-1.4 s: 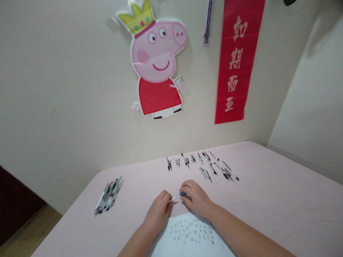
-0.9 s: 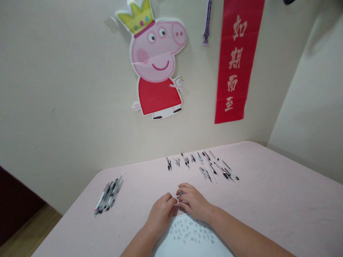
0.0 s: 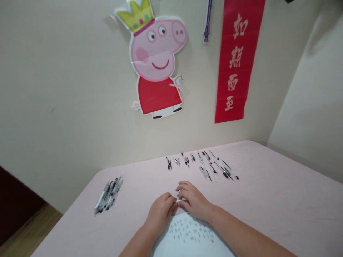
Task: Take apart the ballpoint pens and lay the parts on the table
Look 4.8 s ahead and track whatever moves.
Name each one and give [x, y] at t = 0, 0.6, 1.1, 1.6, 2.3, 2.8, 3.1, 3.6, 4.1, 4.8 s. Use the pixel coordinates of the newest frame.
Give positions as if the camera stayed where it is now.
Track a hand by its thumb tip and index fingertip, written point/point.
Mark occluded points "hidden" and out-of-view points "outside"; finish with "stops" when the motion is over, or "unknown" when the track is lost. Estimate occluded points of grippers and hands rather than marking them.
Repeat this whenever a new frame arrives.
white pen with blue grip: [177, 201] [177, 199] [177, 201] [182, 189] [183, 190] [183, 193] [185, 191] [192, 182] [196, 178] [196, 178]
left hand: [175, 202]/[177, 207] [172, 201]/[175, 204] [172, 203]/[178, 203] [153, 195]/[159, 193] [181, 201]/[184, 200] [185, 203]/[180, 188] [188, 199]/[183, 184] [193, 191]/[193, 182] [197, 188]/[197, 178] [196, 187]/[197, 176]
right hand: [180, 202]/[178, 203] [181, 199]/[180, 199] [180, 200]/[178, 202] [193, 183]/[191, 186] [189, 187]/[184, 188] [189, 193]/[185, 194] [189, 192]/[186, 193] [196, 186]/[194, 184] [200, 181]/[198, 181] [200, 181]/[198, 181]

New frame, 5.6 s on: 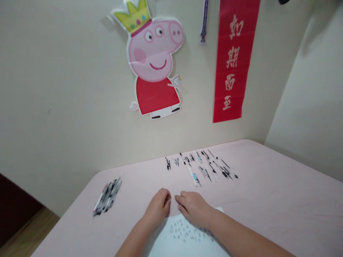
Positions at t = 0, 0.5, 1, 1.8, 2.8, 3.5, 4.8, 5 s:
clear pen with black refill: [114, 195] [114, 195] [114, 195] [114, 195] [114, 195] [117, 185] [165, 187] [172, 192]
left hand: [168, 200]/[170, 200] [168, 201]/[171, 202] [169, 200]/[171, 202] [169, 200]/[171, 201] [159, 193]/[162, 193] [119, 193]/[118, 191] [155, 194]/[161, 192] [164, 197]/[167, 197]
right hand: [180, 205]/[177, 202] [194, 186]/[188, 179] [198, 184]/[190, 176] [195, 183]/[187, 177] [177, 214]/[169, 203] [177, 213]/[170, 203] [182, 196]/[176, 183] [181, 195]/[178, 184]

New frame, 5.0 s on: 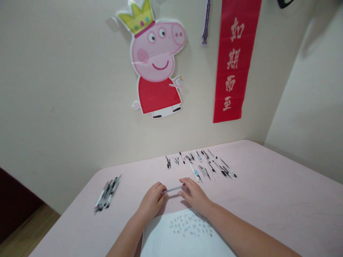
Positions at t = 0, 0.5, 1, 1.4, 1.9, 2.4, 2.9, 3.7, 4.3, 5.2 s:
left hand: [165, 194]/[168, 194] [169, 196]/[171, 198] [169, 197]/[171, 201] [168, 197]/[169, 199] [167, 196]/[169, 198] [167, 196]/[168, 198] [167, 196]/[168, 198] [167, 195]/[169, 197] [163, 192]/[164, 195] [154, 193]/[157, 194]
right hand: [181, 192]/[178, 182] [181, 191]/[182, 197] [181, 193]/[182, 197] [179, 198]/[178, 191] [181, 196]/[179, 191] [182, 196]/[179, 193] [182, 195]/[180, 194] [181, 191]/[180, 192] [184, 192]/[183, 190] [184, 191]/[183, 189]

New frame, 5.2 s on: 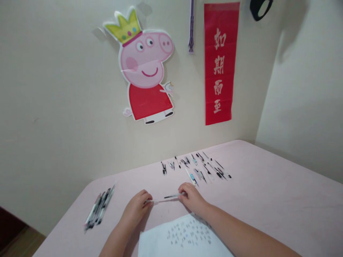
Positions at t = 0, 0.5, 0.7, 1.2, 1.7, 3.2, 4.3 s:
left hand: [150, 203]/[152, 203] [148, 200]/[152, 200] [148, 199]/[151, 198] [154, 202]/[156, 201] [154, 205]/[154, 206] [161, 204]/[165, 206] [154, 207]/[159, 206]

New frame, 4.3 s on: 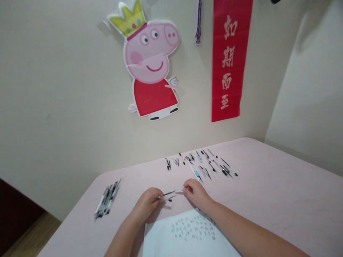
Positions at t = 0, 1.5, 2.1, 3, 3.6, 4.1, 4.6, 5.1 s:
clear pen with black refill: [173, 192] [173, 197] [172, 198] [173, 198] [174, 193] [183, 180] [185, 175] [185, 173]
left hand: [159, 201]/[164, 200] [165, 204]/[169, 205] [162, 210]/[166, 206] [164, 202]/[170, 199] [174, 204]/[172, 189] [184, 188]/[184, 179] [185, 182]/[187, 172] [185, 182]/[186, 166]
right hand: [185, 190]/[184, 190] [184, 188]/[182, 189] [177, 190]/[173, 189] [175, 196]/[175, 199] [178, 197]/[178, 198] [187, 182]/[186, 182] [190, 179]/[187, 177] [191, 177]/[186, 172]

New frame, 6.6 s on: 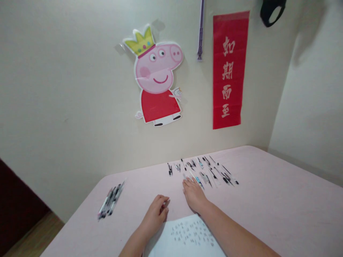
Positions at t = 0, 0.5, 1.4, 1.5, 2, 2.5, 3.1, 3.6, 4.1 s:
slim translucent white pen: hidden [118, 196] [118, 196] [118, 196] [120, 189] [123, 190] [158, 184] [167, 196] [172, 202]
left hand: [166, 210]/[171, 201] [167, 209]/[172, 203] [168, 207]/[174, 202] [168, 204]/[172, 201] [121, 201]/[120, 195] [123, 200]/[122, 202] [144, 194]/[147, 194] [154, 203]/[155, 204] [168, 206]/[170, 210]
right hand: [184, 189]/[181, 183] [183, 188]/[180, 189] [179, 199]/[180, 204] [179, 198]/[179, 204] [180, 198]/[179, 204] [180, 198]/[179, 203] [180, 195]/[176, 190] [178, 196]/[174, 196] [175, 202]/[170, 201]

